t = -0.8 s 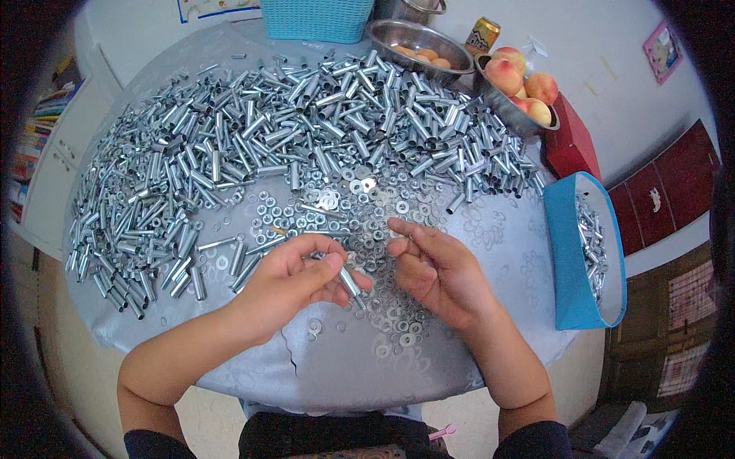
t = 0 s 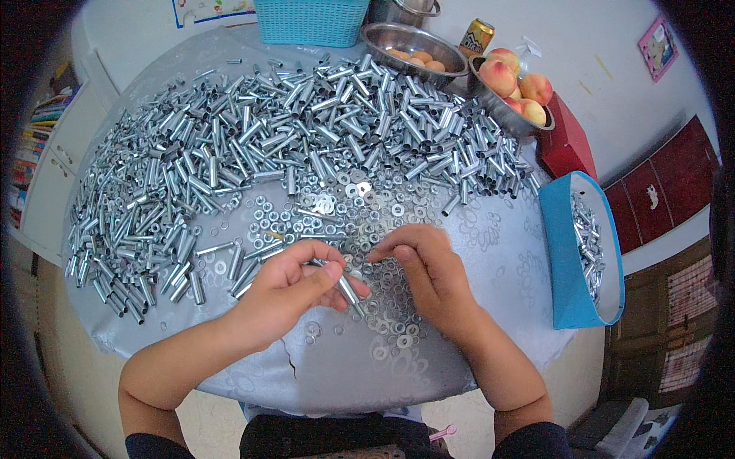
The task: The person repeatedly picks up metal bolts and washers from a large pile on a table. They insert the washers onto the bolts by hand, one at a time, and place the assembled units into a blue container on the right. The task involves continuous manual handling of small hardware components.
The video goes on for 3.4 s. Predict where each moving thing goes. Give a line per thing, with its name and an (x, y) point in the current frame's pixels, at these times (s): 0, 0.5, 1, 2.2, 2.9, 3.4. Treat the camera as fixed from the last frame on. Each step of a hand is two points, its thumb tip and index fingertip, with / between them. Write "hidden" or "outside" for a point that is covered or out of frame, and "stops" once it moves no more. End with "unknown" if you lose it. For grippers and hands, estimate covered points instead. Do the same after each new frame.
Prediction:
steel bolt with sleeve: (346, 288) (344, 290) (346, 290) (344, 259) (352, 268) (351, 265)
flat metal washer: hidden (409, 236) (406, 242) (386, 256) (376, 274) (376, 266)
left hand: (334, 266)/(346, 264) (337, 269)/(346, 268) (337, 270)/(348, 269) (320, 252)/(329, 257) (327, 261)/(341, 263) (327, 259)/(341, 259)
right hand: (400, 246)/(385, 240) (403, 238)/(381, 222) (414, 228)/(378, 227) (394, 247)/(355, 234) (393, 256)/(344, 244) (424, 221)/(353, 229)

